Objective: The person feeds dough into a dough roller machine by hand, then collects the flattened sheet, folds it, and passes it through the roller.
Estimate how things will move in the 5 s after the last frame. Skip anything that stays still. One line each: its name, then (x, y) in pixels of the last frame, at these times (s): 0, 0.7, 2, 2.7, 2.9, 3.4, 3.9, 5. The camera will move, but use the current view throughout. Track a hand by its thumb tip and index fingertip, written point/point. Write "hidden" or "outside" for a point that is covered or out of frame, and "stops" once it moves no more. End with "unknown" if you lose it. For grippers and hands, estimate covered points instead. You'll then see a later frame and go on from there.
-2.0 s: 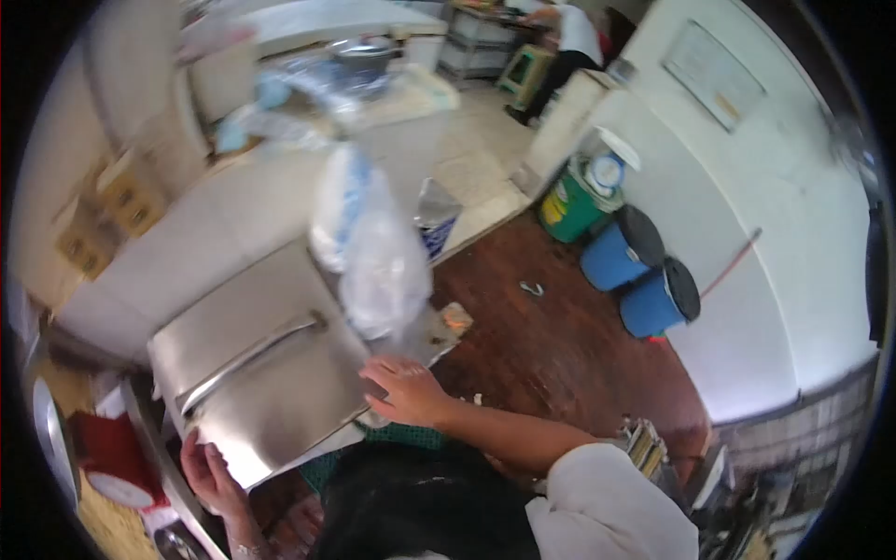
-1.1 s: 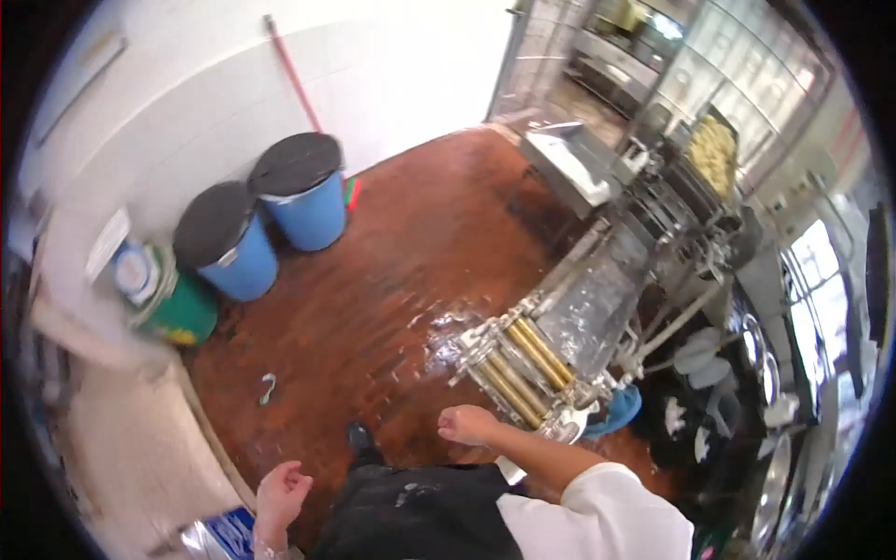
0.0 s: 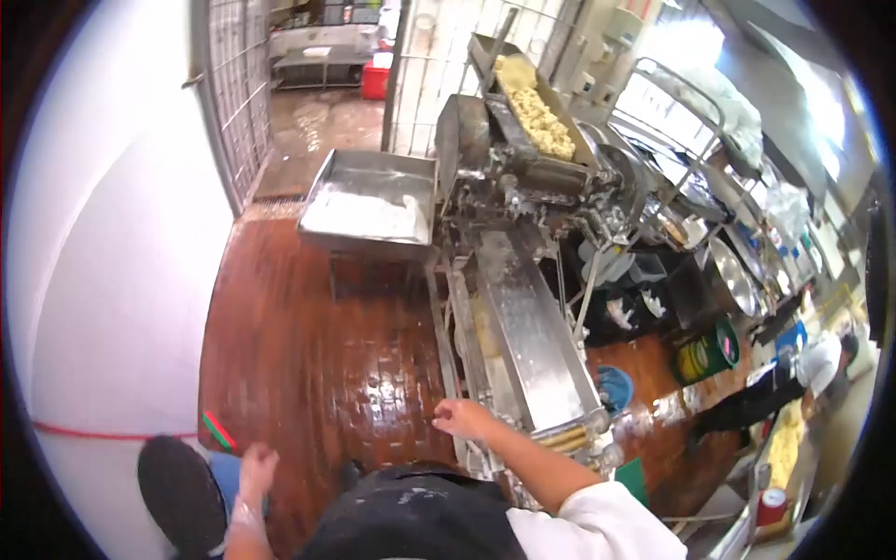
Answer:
crumbly yellow dough pile: (533, 109) (533, 109) (523, 119) (527, 102) (528, 101) (523, 90) (529, 114) (523, 92)
left hand: (273, 457)/(268, 452) (533, 129)/(545, 115) (508, 86)/(512, 78) (518, 149)/(541, 147) (527, 150)/(537, 149) (542, 126)/(543, 126) (512, 85)/(513, 73) (527, 126)/(531, 123)
right hand: (437, 423)/(441, 413) (562, 219)/(565, 218) (527, 92)/(547, 89) (544, 158)/(562, 151) (543, 161)/(555, 153) (548, 140)/(555, 136) (534, 88)/(544, 87) (520, 156)/(533, 144)

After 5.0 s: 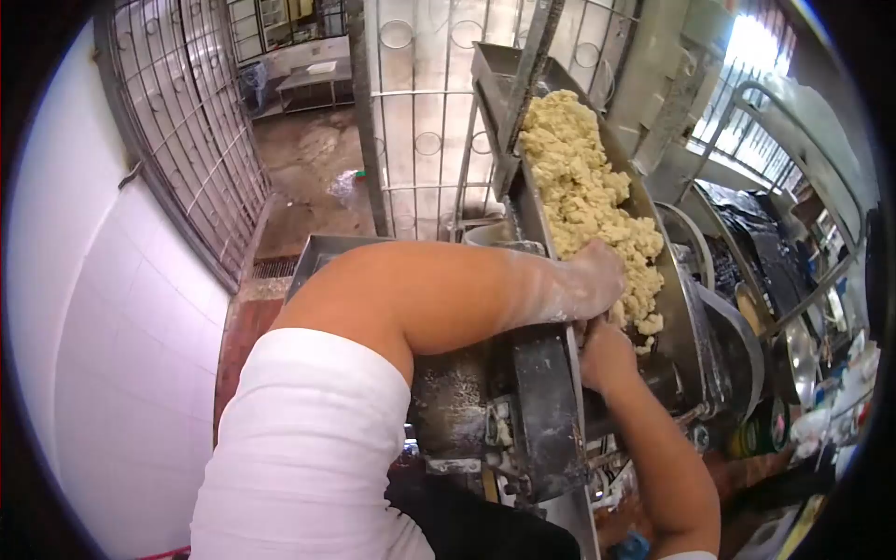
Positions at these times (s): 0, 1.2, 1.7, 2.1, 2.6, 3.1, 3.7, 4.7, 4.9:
crumbly yellow dough pile: (585, 196) (602, 233) (595, 207) (602, 214) (600, 204) (607, 228) (612, 236) (606, 220) (610, 228)
left hand: (589, 298)/(599, 283) (583, 266)/(581, 236) (580, 268)/(580, 237) (586, 265)/(582, 238) stops
right hand: (567, 362)/(596, 321) (636, 337)/(647, 338) (562, 359)/(598, 328) (568, 363)/(574, 342) (623, 142)/(636, 147) (667, 233)/(659, 250) (616, 350)/(622, 350) (649, 221)/(646, 229) (636, 162)/(634, 161)

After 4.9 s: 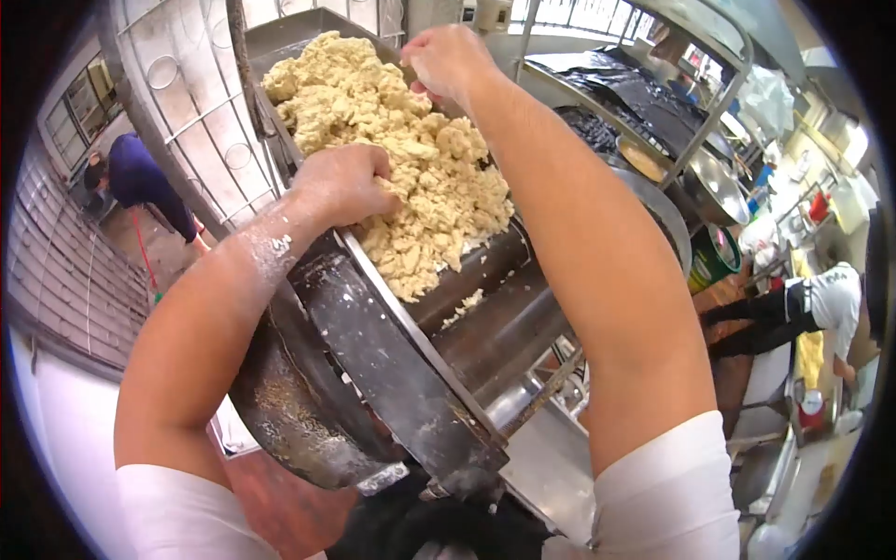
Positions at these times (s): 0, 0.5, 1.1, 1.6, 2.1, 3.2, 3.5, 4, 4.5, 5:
crumbly yellow dough pile: (403, 154) (401, 158) (390, 148) (395, 153) (401, 162) (397, 154) (380, 141) (394, 141) (417, 167) (372, 139)
left hand: (392, 208)/(376, 181) (393, 209)/(373, 181) (392, 207)/(374, 182) (390, 209)/(374, 182) (390, 206)/(375, 179) (393, 212)/(374, 183) (386, 204)/(374, 182) (385, 199)/(375, 183) (394, 192)/(366, 161) (333, 130)/(333, 112)
right hand: (407, 65)/(407, 65) (480, 296)/(484, 291) (474, 227)/(489, 241) (438, 81)/(441, 77) (490, 290)/(510, 271) (457, 309)/(462, 300) (453, 175)/(466, 184) (430, 55)/(437, 55) (635, 350)/(645, 284) outside

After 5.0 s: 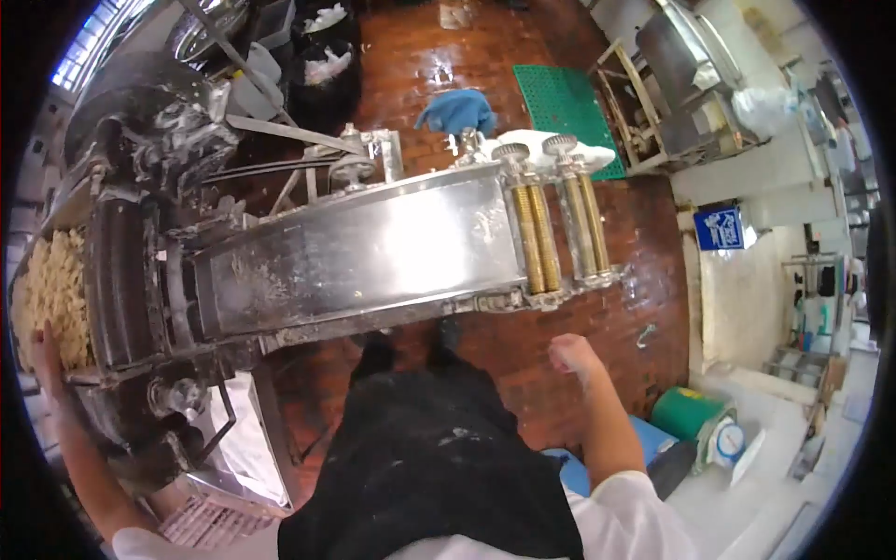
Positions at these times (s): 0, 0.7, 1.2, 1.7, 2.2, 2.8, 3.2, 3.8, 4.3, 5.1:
crumbly yellow dough pile: (56, 297) (48, 300) (44, 305) (38, 304) (38, 293) (38, 288) (38, 295) (49, 307) stops
left hand: (46, 329)/(40, 325) (38, 336)/(35, 355) (38, 337)/(39, 356) (48, 319)/(35, 330) (47, 321)/(34, 332) (47, 322)/(29, 331) (45, 319)/(30, 332) (37, 259)/(34, 269) (54, 271)/(46, 274) (63, 260)/(70, 274)
right hand: (552, 347)/(551, 345) (555, 284)/(548, 289) (559, 293)/(551, 294) (414, 318)/(414, 328) (112, 91)/(113, 80) (110, 126)/(117, 106) (246, 79)/(257, 67) (369, 188)/(379, 169) (366, 251)/(375, 235) (354, 266)/(362, 250)

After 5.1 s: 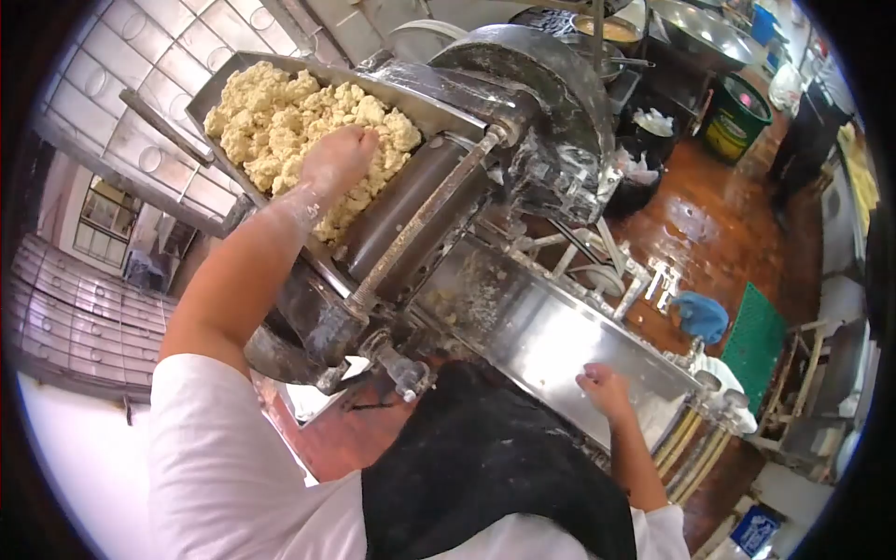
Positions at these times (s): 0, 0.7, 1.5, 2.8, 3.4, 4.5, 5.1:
flattened dough sheet: hidden hidden hidden (524, 304) (540, 318) (569, 329) (569, 329)
left hand: (372, 136)/(361, 149) (393, 158)/(387, 162) (406, 147)/(397, 164) (375, 172)/(361, 192) (377, 132)/(368, 141) (299, 139)/(272, 148) (372, 144)/(353, 138)
right hand: (579, 381)/(588, 371) (476, 234)/(447, 248) (446, 210)/(427, 214) (584, 359)/(585, 354) (634, 402)/(638, 399) (475, 241)/(442, 254) (462, 197)/(421, 197)

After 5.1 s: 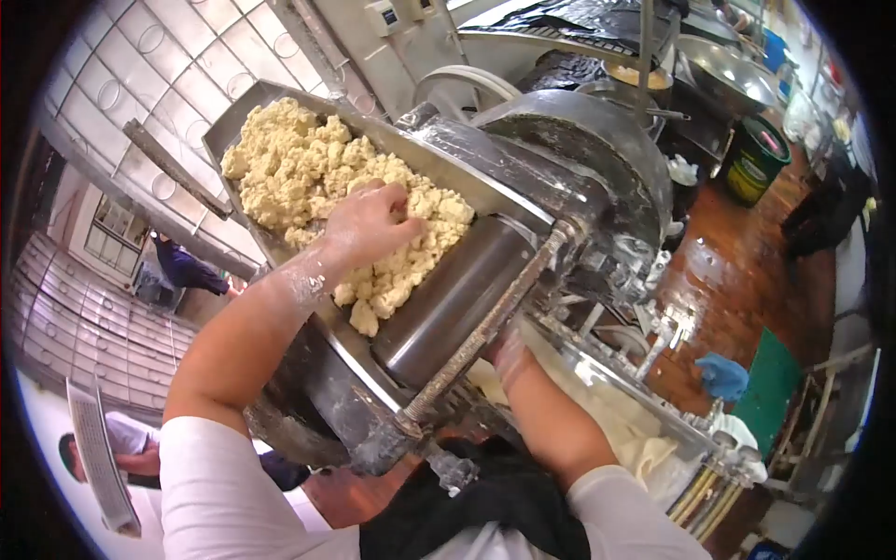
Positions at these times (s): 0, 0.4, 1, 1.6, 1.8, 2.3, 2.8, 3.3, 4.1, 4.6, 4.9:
crumbly yellow dough pile: (336, 196) (340, 193) (345, 198) (367, 208) (361, 205) (356, 203) (344, 192) (343, 189) (339, 191) (336, 189) (335, 182)
flattened dough sheet: hidden hidden (521, 356) (562, 384) (565, 385) (581, 397) (584, 404) stops
left hand: (420, 223)/(395, 211) (416, 199)/(398, 205) (425, 212)/(402, 215) (430, 217)/(401, 241) (443, 218)/(402, 244) (429, 245)/(412, 247) (433, 243)/(427, 245) (301, 146)/(277, 159) (403, 213)/(370, 209) (451, 210)/(423, 220) (468, 214)/(446, 223)
right hand: (508, 277)/(464, 274) (523, 282)/(466, 280) (533, 356)/(522, 348) (597, 414)/(591, 406) (609, 427)/(602, 422) (651, 456)/(646, 448) (677, 459)/(681, 458) (521, 340)/(507, 341) (518, 282)/(476, 275) (544, 355)/(534, 349) (574, 386)/(566, 378)

